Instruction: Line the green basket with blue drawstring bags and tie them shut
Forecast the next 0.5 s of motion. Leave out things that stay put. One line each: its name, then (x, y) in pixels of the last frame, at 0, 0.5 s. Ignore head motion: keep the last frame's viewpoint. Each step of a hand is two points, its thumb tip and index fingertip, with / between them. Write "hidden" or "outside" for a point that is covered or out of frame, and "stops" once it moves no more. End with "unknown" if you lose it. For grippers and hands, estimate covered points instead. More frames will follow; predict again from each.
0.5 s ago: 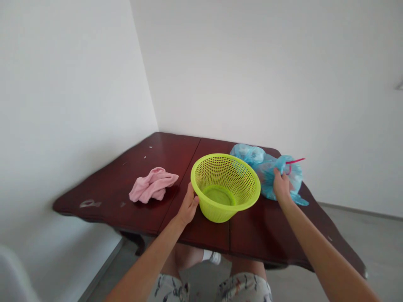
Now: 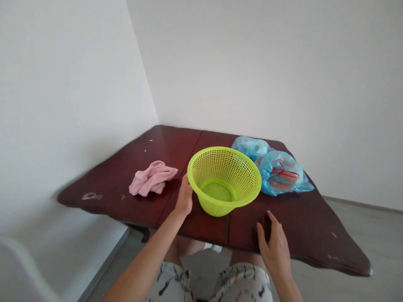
left hand: (190, 185)/(193, 171) (158, 186)/(153, 178)
right hand: (259, 224)/(269, 209) (259, 231)/(260, 217)

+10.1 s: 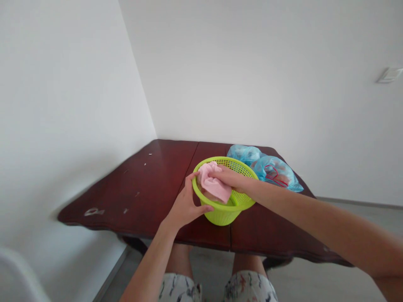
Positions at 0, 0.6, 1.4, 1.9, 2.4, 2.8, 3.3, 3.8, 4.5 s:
pink cloth: (213, 182) (227, 196) (242, 170) (119, 232) (132, 191) (147, 180) stops
left hand: (214, 210)/(198, 173) (210, 205)/(195, 172) (198, 199)/(186, 171) unknown
right hand: (206, 177)/(204, 176) (227, 192)/(224, 194) (246, 182)/(248, 167) (140, 242)/(121, 235) (204, 277)/(195, 261) (255, 263)/(248, 257) (263, 197)/(272, 182) (259, 193)/(258, 183) (255, 187)/(261, 181)

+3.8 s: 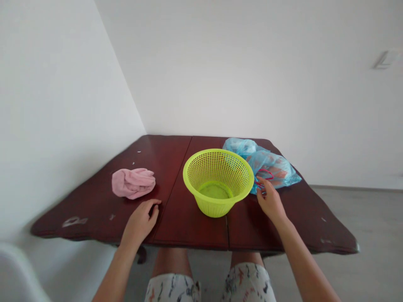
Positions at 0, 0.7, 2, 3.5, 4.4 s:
blue drawstring bag: (272, 170) (276, 171) (277, 171) (281, 196) (284, 199)
right hand: (257, 189)/(255, 178) (252, 182)/(258, 175) (249, 180)/(252, 181) (272, 221)/(272, 221) (256, 206)/(262, 218)

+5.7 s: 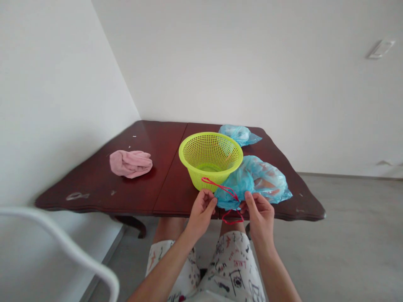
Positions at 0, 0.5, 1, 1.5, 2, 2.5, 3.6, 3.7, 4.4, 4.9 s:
left hand: (217, 197)/(212, 201) (227, 206)/(227, 204) (213, 198)/(221, 195) (225, 207)/(224, 201) (208, 194)/(221, 200) (194, 186)/(198, 189) (230, 202)/(226, 203) (230, 203)/(226, 203) (227, 205)/(224, 206) (227, 206)/(227, 203)
right hand: (247, 192)/(245, 204) (232, 201)/(233, 198) (242, 195)/(240, 198) (242, 197)/(242, 200) (240, 198)/(239, 201) (245, 194)/(243, 198) (237, 203)/(236, 205) (236, 203)/(235, 204) (231, 198)/(231, 203) (230, 199)/(227, 199)

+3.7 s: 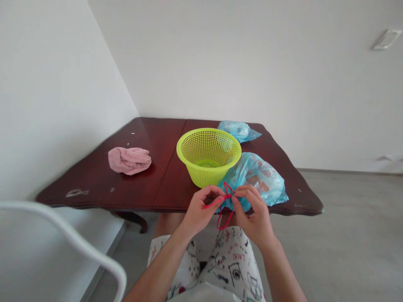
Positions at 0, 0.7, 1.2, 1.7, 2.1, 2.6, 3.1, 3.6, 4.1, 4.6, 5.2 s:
blue drawstring bag: (257, 179) (257, 180) (257, 179) (257, 179) (256, 179) (256, 179) (256, 181) (249, 179) (256, 182) (256, 181) (248, 179)
left hand: (228, 198)/(225, 199) (225, 200)/(223, 201) (225, 201)/(225, 198) (227, 202)/(223, 201) (226, 202)/(222, 203) (223, 200)/(220, 200) (222, 196)/(221, 199) (209, 189)/(206, 191) (219, 202)/(221, 196) (221, 199)/(221, 199) (227, 213)/(224, 203)
right hand: (234, 198)/(233, 199) (229, 193)/(229, 198) (228, 194)/(225, 194) (229, 197)/(228, 201) (229, 197)/(227, 201) (229, 197)/(227, 201) (226, 197)/(228, 202) (256, 179)/(257, 184) (227, 199)/(227, 193) (236, 197)/(236, 201) (269, 187)/(268, 191)

